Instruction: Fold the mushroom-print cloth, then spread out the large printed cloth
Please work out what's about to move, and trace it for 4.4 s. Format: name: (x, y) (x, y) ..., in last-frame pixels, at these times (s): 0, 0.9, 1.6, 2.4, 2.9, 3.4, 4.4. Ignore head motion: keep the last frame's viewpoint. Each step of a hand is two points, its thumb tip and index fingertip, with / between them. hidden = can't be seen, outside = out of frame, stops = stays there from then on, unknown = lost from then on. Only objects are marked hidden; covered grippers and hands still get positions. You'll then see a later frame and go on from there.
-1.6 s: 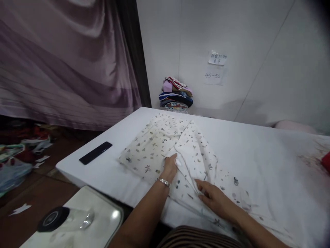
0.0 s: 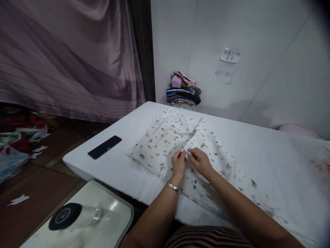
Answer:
white printed cloth: (190, 158) (189, 158) (190, 157) (216, 174) (216, 177) (208, 174) (219, 180)
left hand: (186, 151)/(186, 153) (187, 152)/(190, 154) (193, 155)/(194, 151) (212, 150)/(214, 143) (202, 154)/(203, 154) (213, 148)/(215, 149) unknown
right hand: (191, 155)/(187, 152) (189, 156)/(185, 150) (196, 152)/(192, 153) outside outside outside outside

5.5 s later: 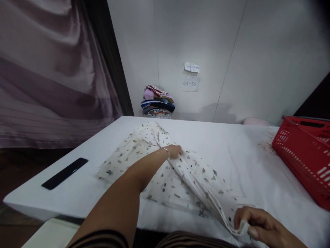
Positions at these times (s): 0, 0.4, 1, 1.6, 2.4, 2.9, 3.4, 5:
white printed cloth: (173, 178) (172, 178) (177, 180) (177, 182) (181, 175) (182, 178) (181, 181) (184, 185)
left hand: (175, 157)/(182, 157) (173, 160)/(181, 157) (162, 161)/(169, 157) (170, 167)/(175, 162) unknown
right hand: (249, 230)/(241, 233) (253, 240)/(244, 239) (270, 199)/(262, 199) (272, 224)/(260, 215) (301, 147)/(305, 147) (292, 131)/(292, 135) (284, 139)/(282, 144) unknown

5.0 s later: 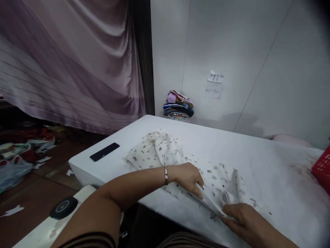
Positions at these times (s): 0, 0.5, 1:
white printed cloth: (199, 180) (199, 185) (202, 187)
left hand: (202, 199)/(199, 191) (178, 183)/(178, 179) (176, 173)/(175, 176)

